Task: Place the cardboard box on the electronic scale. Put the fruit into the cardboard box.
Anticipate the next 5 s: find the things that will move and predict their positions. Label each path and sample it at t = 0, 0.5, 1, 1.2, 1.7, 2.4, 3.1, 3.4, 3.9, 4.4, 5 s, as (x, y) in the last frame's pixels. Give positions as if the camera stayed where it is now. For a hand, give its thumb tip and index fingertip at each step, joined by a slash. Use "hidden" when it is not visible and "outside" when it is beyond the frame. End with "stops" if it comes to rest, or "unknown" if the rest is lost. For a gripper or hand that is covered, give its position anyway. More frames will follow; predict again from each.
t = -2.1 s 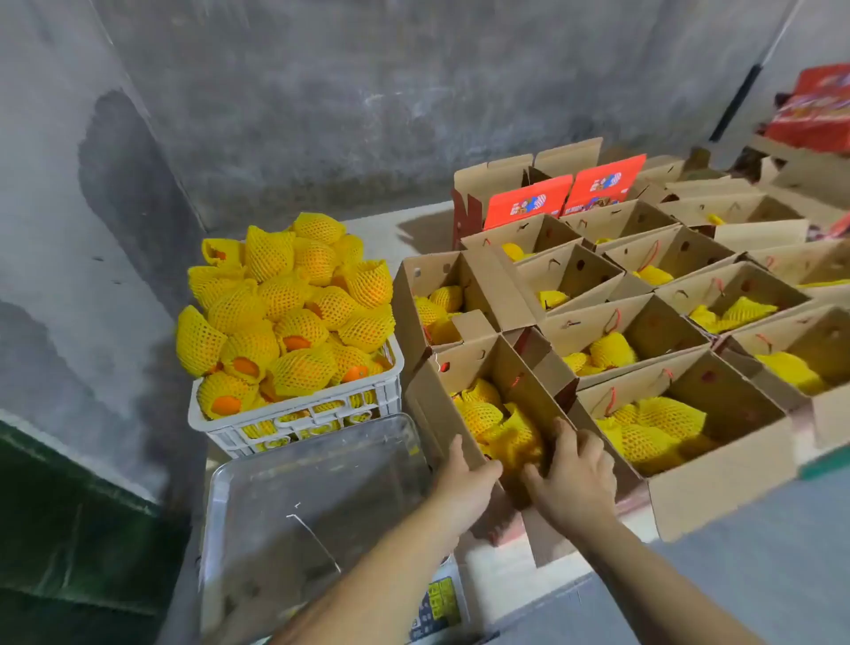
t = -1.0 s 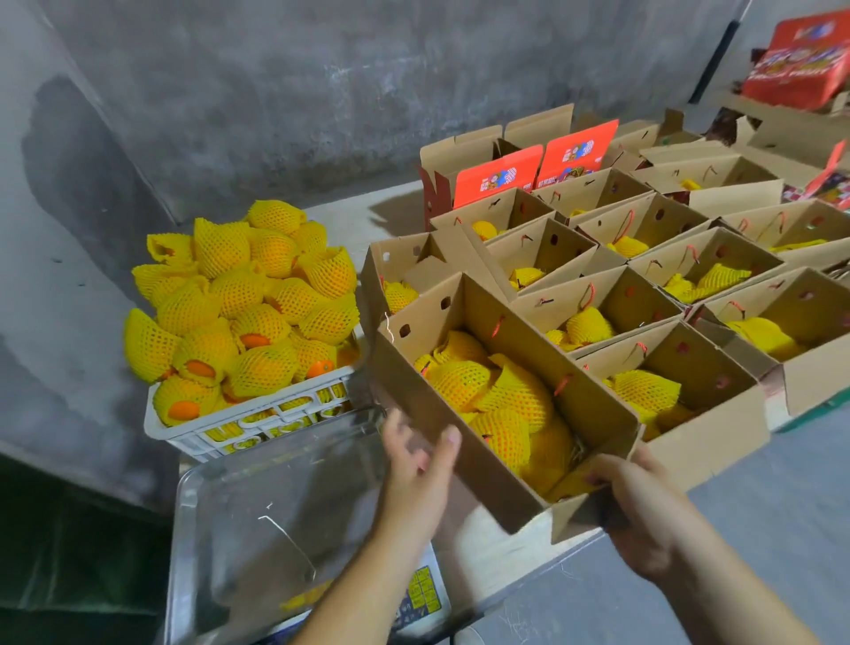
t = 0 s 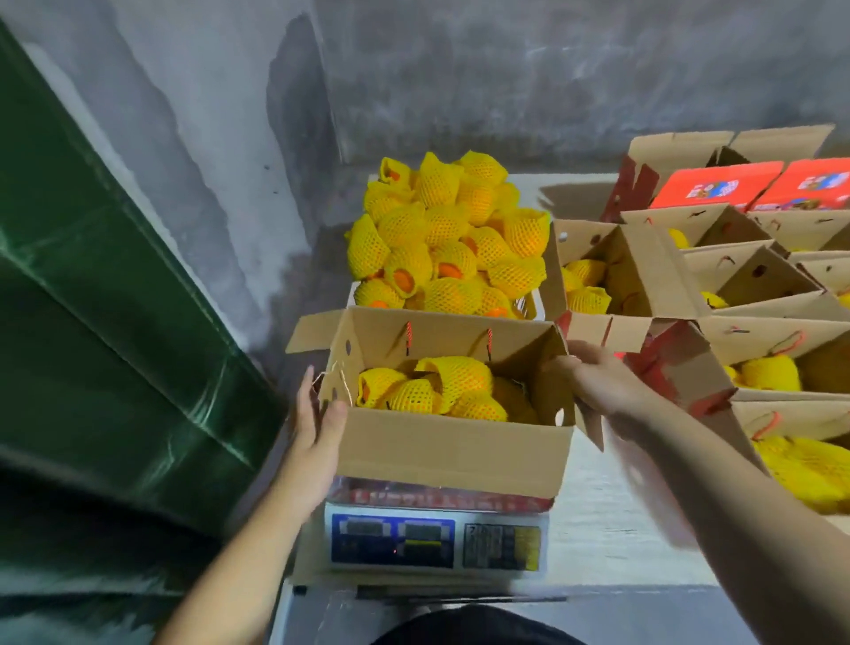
fruit in yellow foam net: (453, 295) (453, 295) (453, 295) (453, 295) (453, 295) (453, 295) (453, 295) (453, 295) (453, 295) (432, 307) (445, 299)
thin white string: (332, 382) (332, 382) (332, 382) (332, 382) (332, 382) hidden hidden (344, 402) (454, 407) (420, 406) (420, 406)
left hand: (338, 399)/(316, 374) (376, 398)/(348, 355) (341, 442)/(334, 418) (339, 475)/(340, 454) (302, 452)/(290, 406) (260, 434)/(269, 428) (298, 391)/(289, 382) (323, 392)/(318, 411) (426, 346)/(422, 347) (432, 314)/(425, 313) (425, 285)/(440, 279)
right hand: (544, 364)/(541, 356) (538, 388)/(544, 334) (512, 460)/(506, 407) (485, 503)/(473, 447) (441, 521)/(430, 462) (430, 501)/(418, 453) (399, 458)/(394, 412) (398, 410)/(390, 373) (470, 278)/(460, 256) (442, 315)/(421, 290) (418, 338)/(436, 247)

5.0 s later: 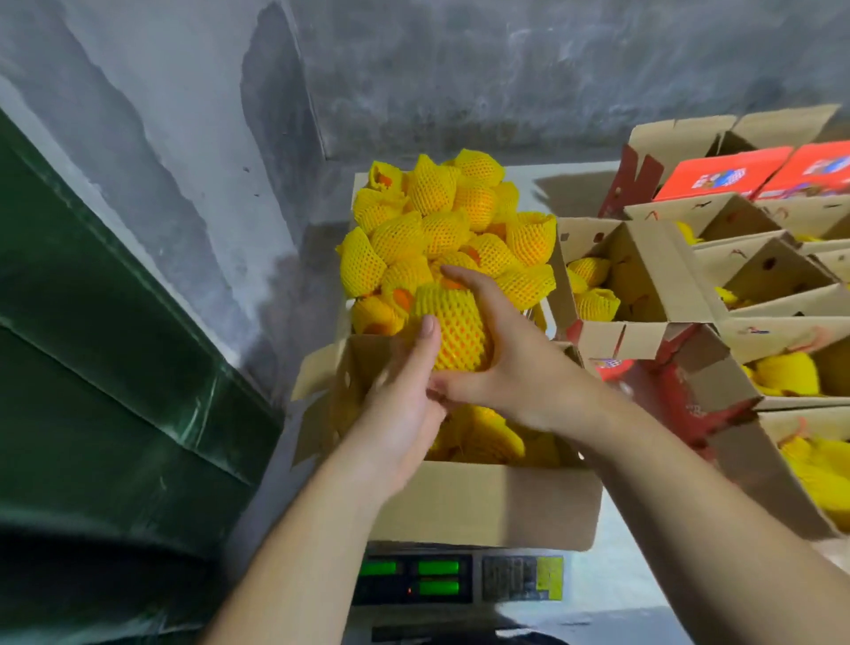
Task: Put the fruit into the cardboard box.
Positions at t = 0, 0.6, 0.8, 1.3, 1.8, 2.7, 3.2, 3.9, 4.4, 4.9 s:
fruit in yellow foam net: (454, 326) (494, 370) (505, 384) (532, 414) stops
fruit in yellow foam net: (360, 262) (360, 262) (360, 262) (360, 262) (360, 262) (408, 275) (471, 315) (422, 321) hidden hidden
fruit in yellow foam net: (453, 266) (453, 266) (453, 266) (453, 266) (456, 278) (472, 254) (503, 259) (496, 283) (437, 421) (391, 467)
left hand: (435, 321)/(449, 307) (392, 424)/(409, 405) (381, 427)/(396, 406) (428, 309)/(413, 270) (441, 301)/(405, 261) (417, 285)/(406, 248) (477, 328)/(469, 277) (370, 267)/(381, 266) (452, 482)/(434, 357) (408, 521)/(388, 397)
right hand: (431, 384)/(446, 275) (441, 451)/(444, 389) (409, 460)/(406, 398) (448, 308)/(445, 272) (464, 304)/(460, 262) (462, 270)/(474, 235) (482, 268)/(508, 242) (477, 264)/(498, 255) (442, 407)/(436, 378) (405, 437)/(383, 432)

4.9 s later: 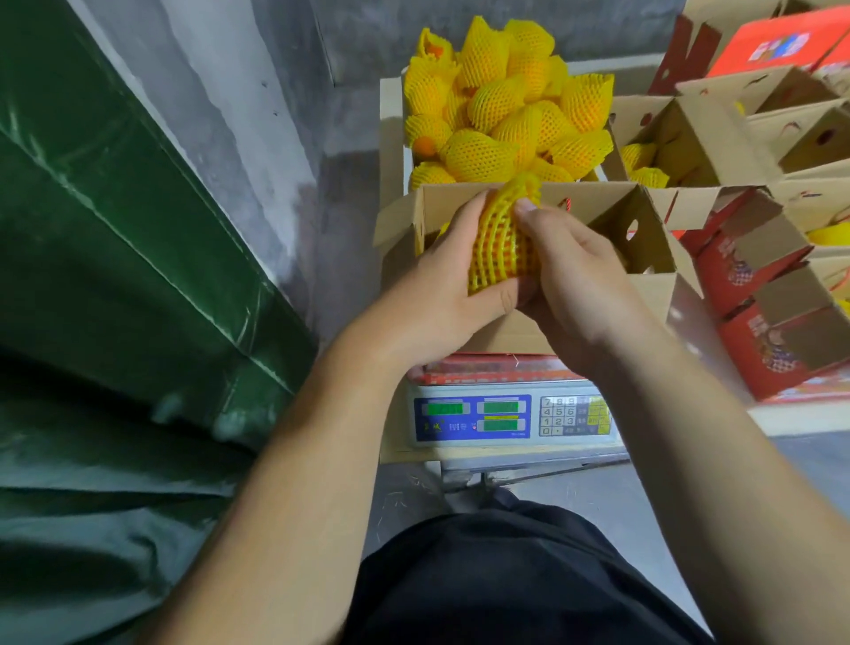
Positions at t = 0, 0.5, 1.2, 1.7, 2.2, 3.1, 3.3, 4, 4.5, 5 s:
fruit in yellow foam net: (505, 239) (567, 189) (503, 247) (503, 247) hidden hidden hidden hidden hidden hidden
fruit in yellow foam net: (478, 156) (478, 156) (478, 156) (478, 156) (478, 156) (506, 112) (490, 104) (479, 192) (474, 227) (461, 221)
fruit in yellow foam net: (580, 152) (580, 152) (580, 152) (580, 152) (580, 152) (593, 98) (622, 53) (584, 216) stops
left hand: (523, 281)/(496, 186) (494, 242)/(484, 190) (467, 234)/(484, 218) (470, 233)/(486, 217) (510, 140)/(515, 125) (530, 131)/(484, 90) (532, 80)/(464, 86) (517, 242)/(453, 163) (466, 287)/(465, 218) (426, 264)/(436, 232)
right hand: (520, 207)/(494, 214) (544, 180)/(567, 163) (499, 259)/(496, 217) (497, 246)/(485, 217) (566, 158)/(558, 124) (573, 141)/(597, 106) (591, 89)/(593, 71) (519, 199)/(580, 114) (437, 277)/(473, 204) (426, 249)/(437, 223)

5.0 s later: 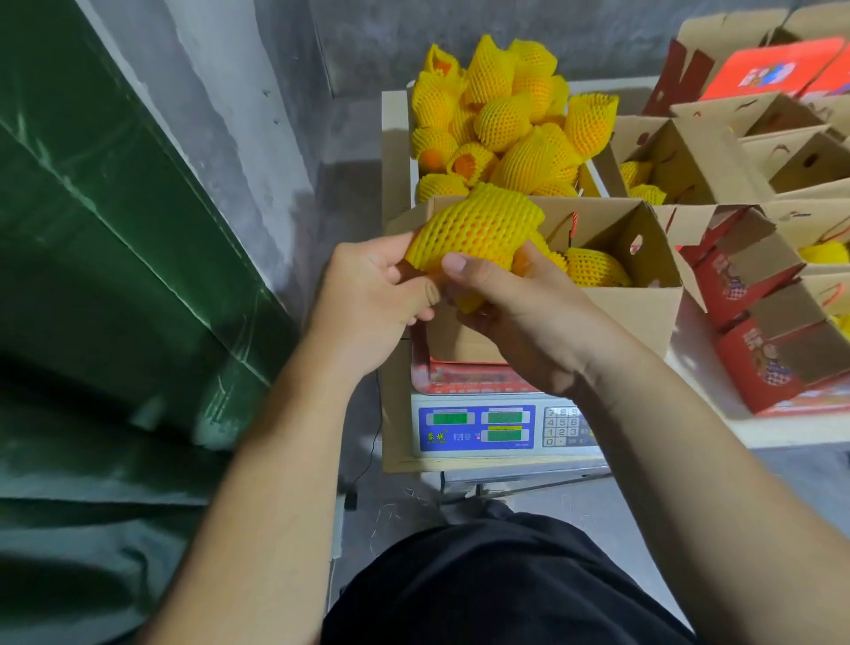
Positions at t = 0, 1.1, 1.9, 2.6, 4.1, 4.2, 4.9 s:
fruit in yellow foam net: (526, 162) (526, 162) (526, 162) (518, 170) (507, 194) (516, 207) (504, 240)
fruit in yellow foam net: (558, 146) (558, 146) (558, 146) (556, 137) (595, 225) stops
left hand: (443, 275)/(455, 243) (434, 223)/(439, 201) (458, 221)/(458, 200) (529, 187)/(509, 155) (561, 223)/(499, 179) (550, 250)/(490, 176) (473, 279)/(481, 248)
right hand: (447, 260)/(455, 235) (454, 266)/(460, 191) (461, 234)/(460, 208) (528, 195)/(520, 148) (570, 222)/(569, 161) (525, 255)/(520, 199) (476, 279)/(484, 238)

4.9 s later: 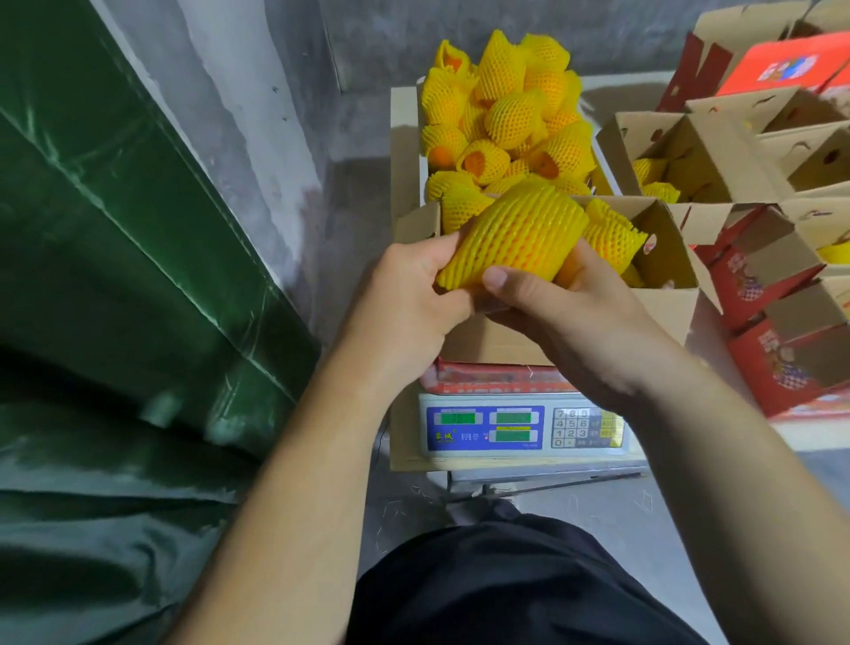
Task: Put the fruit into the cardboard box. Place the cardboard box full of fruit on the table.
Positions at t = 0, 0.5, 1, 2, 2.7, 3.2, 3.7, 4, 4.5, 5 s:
open cardboard fruit box: (558, 286) (558, 286) (558, 286) (552, 288) (600, 285) outside outside outside outside outside
fruit in yellow foam net: (515, 239) (570, 256) (547, 263) (547, 263) (547, 263) (547, 263) (547, 263) (547, 263) (547, 263) hidden
left hand: (484, 279)/(491, 247) (452, 253)/(460, 228) (473, 253)/(479, 232) (461, 258)/(426, 221) (483, 237)/(495, 238) outside/(818, 178) outside outside outside outside
right hand: (487, 279)/(495, 237) (568, 302)/(577, 230) (527, 273)/(527, 223) (664, 257)/(661, 218) (757, 244)/(738, 251) outside outside outside outside outside

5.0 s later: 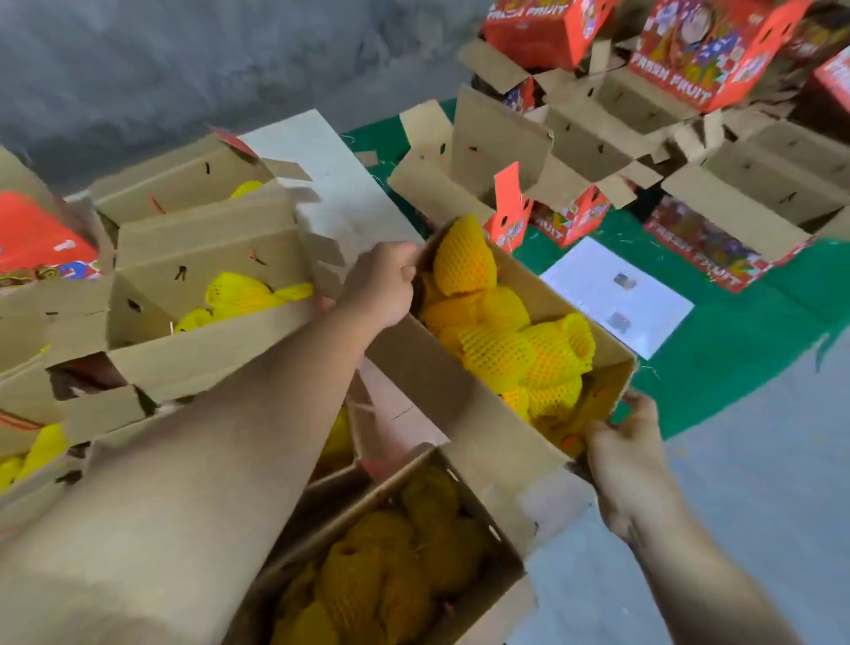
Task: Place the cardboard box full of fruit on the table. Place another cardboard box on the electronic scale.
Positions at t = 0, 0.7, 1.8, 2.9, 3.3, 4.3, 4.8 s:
open cardboard fruit box: (498, 366) (499, 383) (479, 434) hidden hidden hidden hidden
open cardboard fruit box: (392, 565) (392, 565) outside hidden hidden hidden hidden
left hand: (408, 268)/(417, 263) (409, 431)/(416, 400) outside unknown
right hand: (579, 427)/(604, 390) (469, 408)/(468, 362) (509, 504)/(509, 527) unknown

